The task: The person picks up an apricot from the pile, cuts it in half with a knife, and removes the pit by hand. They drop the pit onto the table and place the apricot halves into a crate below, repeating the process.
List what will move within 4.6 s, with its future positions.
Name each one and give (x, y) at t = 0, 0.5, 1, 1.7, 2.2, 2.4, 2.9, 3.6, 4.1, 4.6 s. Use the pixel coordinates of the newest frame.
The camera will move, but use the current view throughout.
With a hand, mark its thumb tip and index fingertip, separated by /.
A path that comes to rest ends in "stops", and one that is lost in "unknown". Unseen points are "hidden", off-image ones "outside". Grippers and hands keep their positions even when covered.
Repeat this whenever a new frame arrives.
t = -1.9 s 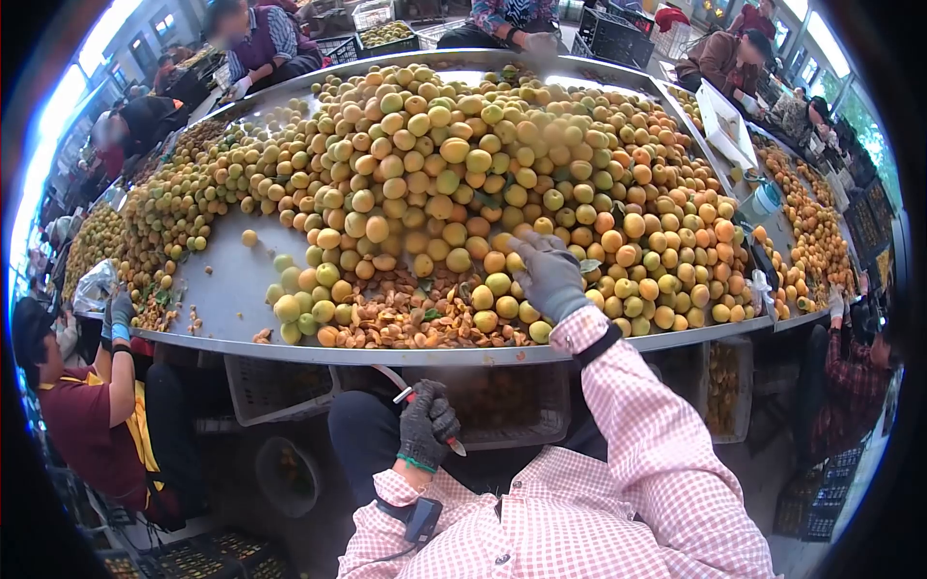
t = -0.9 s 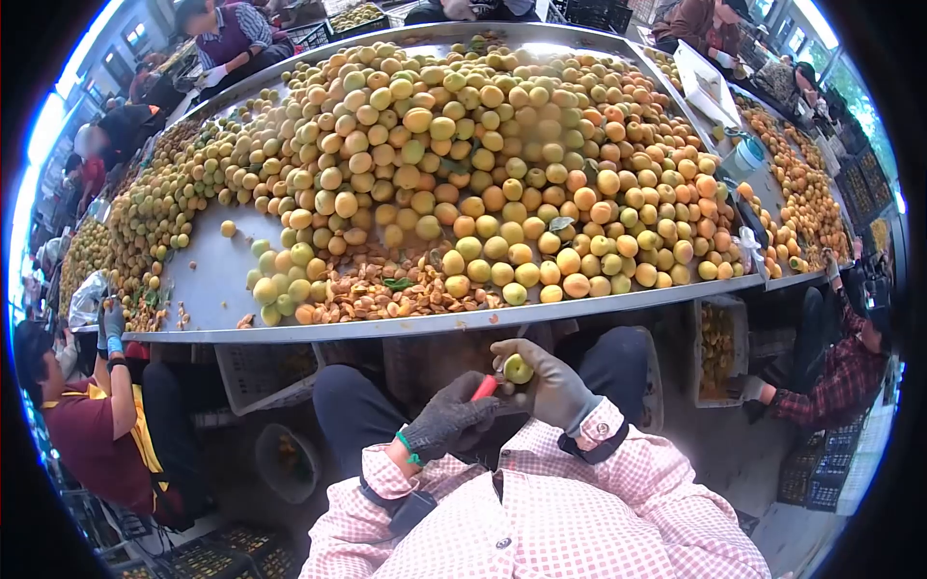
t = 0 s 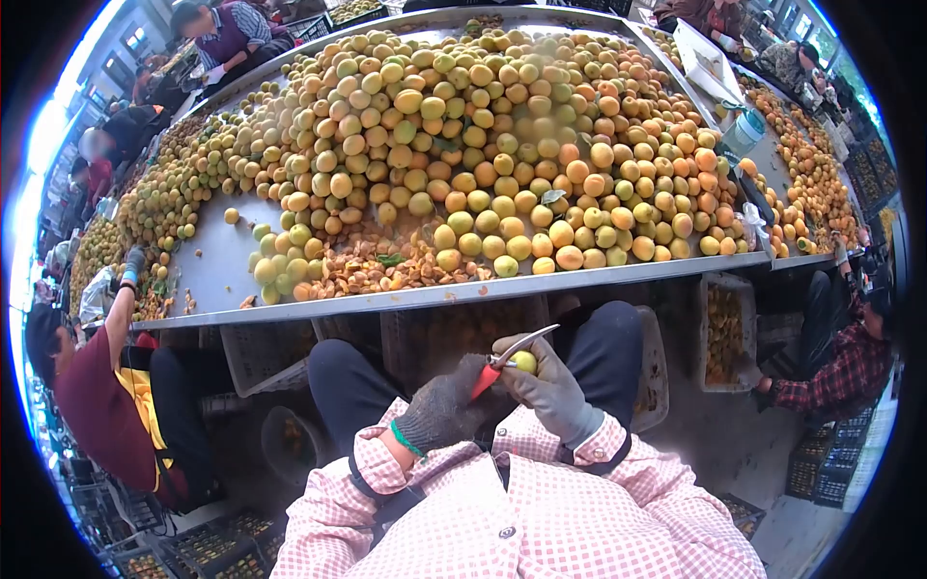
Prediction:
curved knife with red handle: (497, 366) (497, 367) (500, 357) (499, 350) (494, 378) (492, 378) (485, 386) (495, 367) (484, 357) (404, 325)
yellow-green apricot: (521, 363) (525, 365) (522, 363) (549, 342) (539, 358) (536, 358) (527, 360) (526, 352) (515, 340) (553, 322)
left hand: (502, 401)/(489, 364) (504, 389)/(495, 360) (512, 397)/(502, 365) (488, 378)/(486, 355) (494, 402)/(485, 375) (494, 403)/(483, 379) (486, 406)/(473, 386) (494, 386)/(482, 360) (504, 385)/(502, 336) (448, 343)/(440, 326)
right hand: (506, 370)/(503, 344) (498, 377)/(505, 339) (505, 378)/(505, 342) (545, 357)/(532, 312) (535, 384)/(525, 330) (528, 377)/(520, 329) (520, 373)/(512, 331) (505, 373)/(504, 325) (519, 370)/(482, 320) (562, 323)/(557, 288)

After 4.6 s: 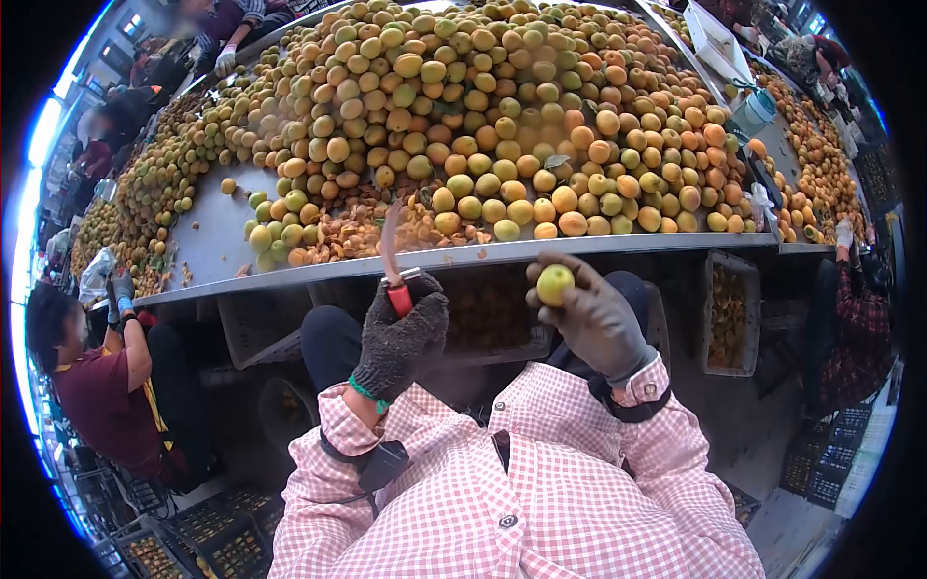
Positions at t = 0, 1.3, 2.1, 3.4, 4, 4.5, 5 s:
curved knife with red handle: (395, 285) (482, 362) (496, 330) (508, 354) (463, 292) (431, 284) (400, 281)
yellow-green apricot: (555, 285) (520, 343) (527, 292) (518, 344) (492, 324) (527, 316) (479, 383)
left hand: (442, 305)/(434, 287) (490, 369)/(495, 336) (510, 345)/(503, 304) (535, 369)/(523, 307) (508, 328)/(499, 297) (447, 286)/(434, 257) (433, 280)/(467, 257)
right hand: (564, 287)/(559, 250) (494, 370)/(501, 319) (552, 293)/(498, 274) (488, 350)/(505, 301) (502, 289)/(498, 306) (523, 301)/(509, 285) (470, 360)/(447, 361)

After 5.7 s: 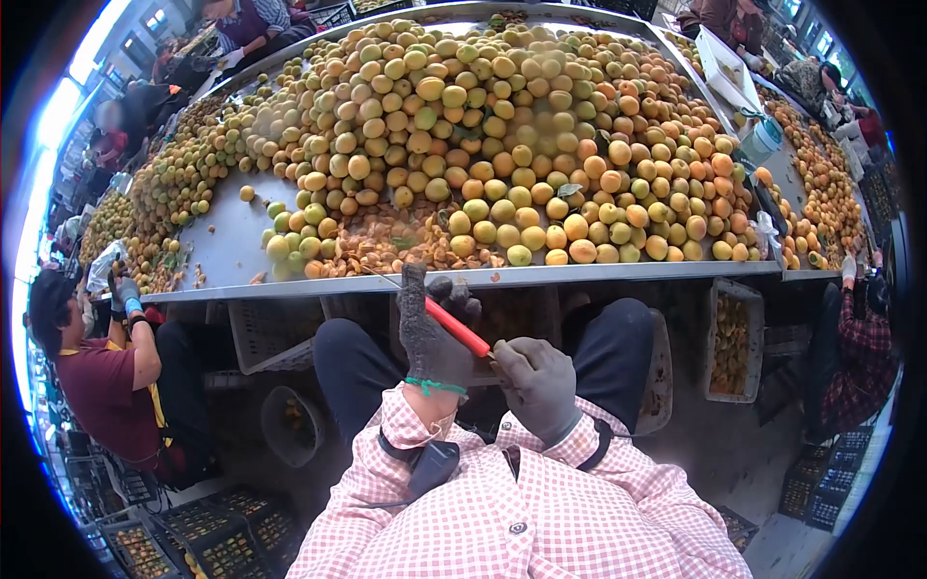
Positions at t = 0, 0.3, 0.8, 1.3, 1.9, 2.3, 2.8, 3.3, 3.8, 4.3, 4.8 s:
curved knife with red handle: (423, 301) (416, 299) (418, 308) (401, 311) (394, 314) (407, 323) (453, 316) (424, 312) (440, 318) (355, 343) (355, 346)
yellow-green apricot: (498, 363) (504, 374) (505, 384) (508, 386) (509, 386) (510, 390) (511, 387) (510, 398) (500, 387) (486, 349) hidden
left hand: (409, 271)/(430, 264) (411, 268)/(439, 270) (443, 308)/(471, 314) (429, 305)/(461, 312) (417, 311)/(448, 325) (434, 321)/(458, 335) (478, 304)/(506, 305) (428, 290)/(458, 295) (428, 272)/(448, 283) (330, 298)/(340, 306) (337, 313)/(349, 316)
right hand: (498, 357)/(497, 346) (496, 376)/(487, 349) (499, 384)/(484, 369) (496, 389)/(483, 366) (500, 390)/(485, 363) (504, 394)/(485, 369) (500, 388)/(495, 371) (496, 404)/(495, 359) (482, 406)/(486, 366) (490, 314)/(471, 325) (416, 317)/(408, 309)

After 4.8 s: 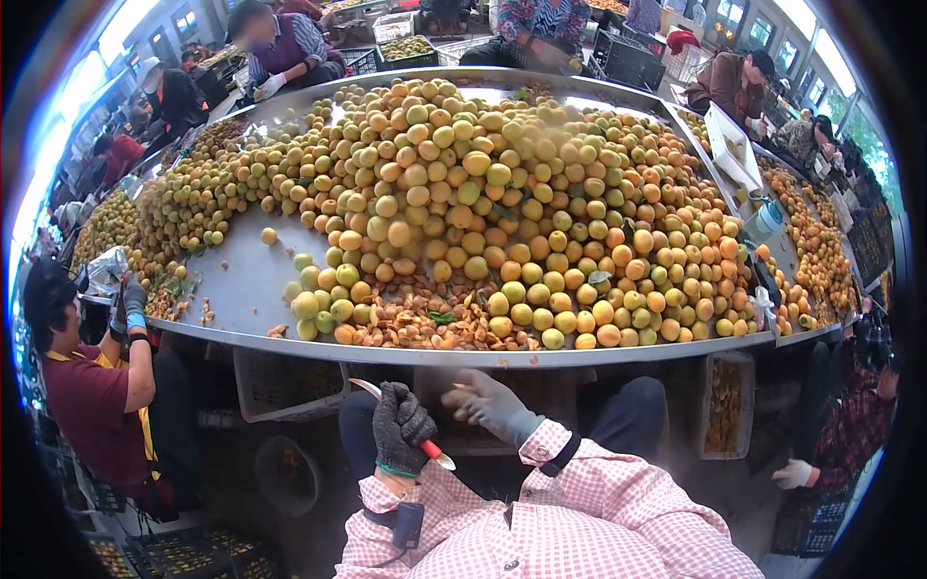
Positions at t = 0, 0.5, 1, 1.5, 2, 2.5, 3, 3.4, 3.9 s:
curved knife with red handle: (403, 421) (417, 406) (430, 395) (448, 407) (448, 412) (519, 443) (573, 429) (564, 419) (561, 423)
orange apricot: hidden hidden (491, 278) (440, 316) (508, 357) (569, 428) (606, 432) (588, 443) (586, 433)
left hand: (383, 387)/(399, 392) (415, 377)/(430, 386) (441, 373)/(449, 377) (469, 390)/(470, 390) (475, 399)/(472, 392) (545, 454)/(535, 437) (563, 458)/(558, 444) (547, 450)/(538, 429) (562, 456)/(546, 430)
right hand: (460, 394)/(450, 386) (492, 239)/(487, 221) (500, 267)/(497, 256) (458, 328)/(442, 303) (503, 363)/(489, 333) (560, 425)/(553, 413) (622, 405)/(598, 418) (586, 430)/(576, 417) (606, 411)/(580, 413)

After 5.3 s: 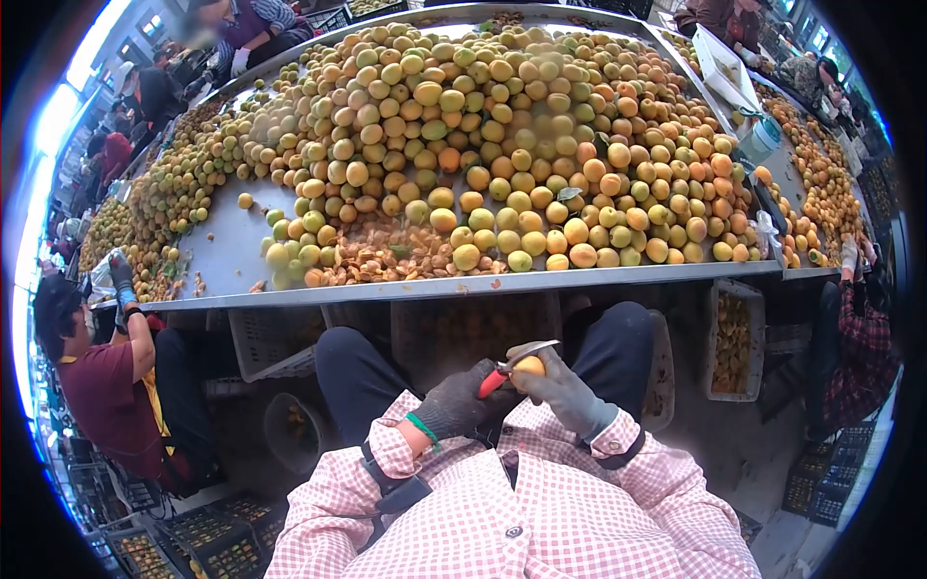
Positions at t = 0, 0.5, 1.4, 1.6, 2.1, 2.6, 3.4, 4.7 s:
curved knife with red handle: (503, 371) (497, 330) (497, 384) (497, 382) (491, 388) (493, 390) (470, 341) (490, 393)
orange apricot: (529, 368) (564, 341) (545, 361) (545, 363) (542, 368) (534, 381) (563, 335) (547, 365)
left hand: (498, 399)/(493, 375) (502, 368)/(497, 342) (491, 404)/(488, 379) (492, 402)/(489, 378) (486, 404)/(486, 376) (496, 396)/(497, 376) (504, 381)/(499, 354) (490, 398)/(498, 375)
right hand: (524, 367)/(517, 351) (553, 358)/(555, 317) (532, 394)/(538, 345) (535, 394)/(542, 346) (538, 398)/(539, 353) (514, 406)/(526, 360) (530, 361)/(546, 304) (513, 399)/(529, 348)

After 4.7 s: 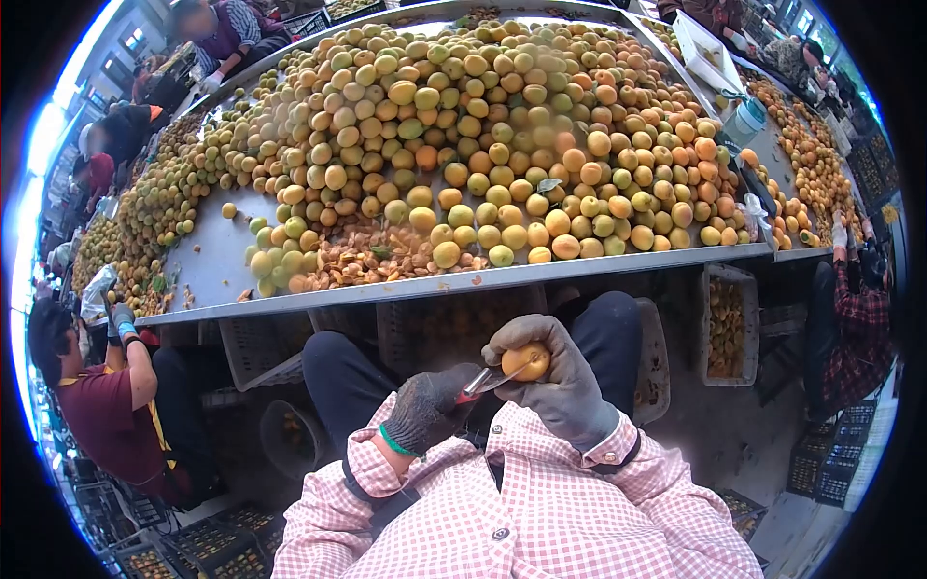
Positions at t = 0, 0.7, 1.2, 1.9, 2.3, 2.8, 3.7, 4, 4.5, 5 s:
curved knife with red handle: (474, 391) (480, 361) (460, 366) (494, 361) (451, 323) (414, 299) (386, 319) (378, 306) (414, 299) (389, 316)
orange apricot: (526, 360) (514, 332) (530, 314) (505, 370) (493, 346) (509, 324) (477, 426) (493, 402) (497, 405) (507, 388)
left hand: (474, 396)/(481, 373) (491, 376)/(483, 360) (470, 380)/(466, 365) (528, 396)/(509, 325) (502, 347)/(504, 317) (420, 298)/(455, 330) (431, 359)/(451, 339) (434, 313)/(457, 301) (435, 314)/(479, 309) (401, 308)/(446, 295)
right hand: (493, 396)/(506, 344) (508, 354)/(508, 307) (556, 304)/(522, 304) (490, 364)/(493, 342) (511, 332)/(501, 338) (534, 287)/(497, 303) (465, 395)/(443, 405) (481, 373)/(472, 375) (480, 379)/(474, 379) (485, 402)/(482, 376)

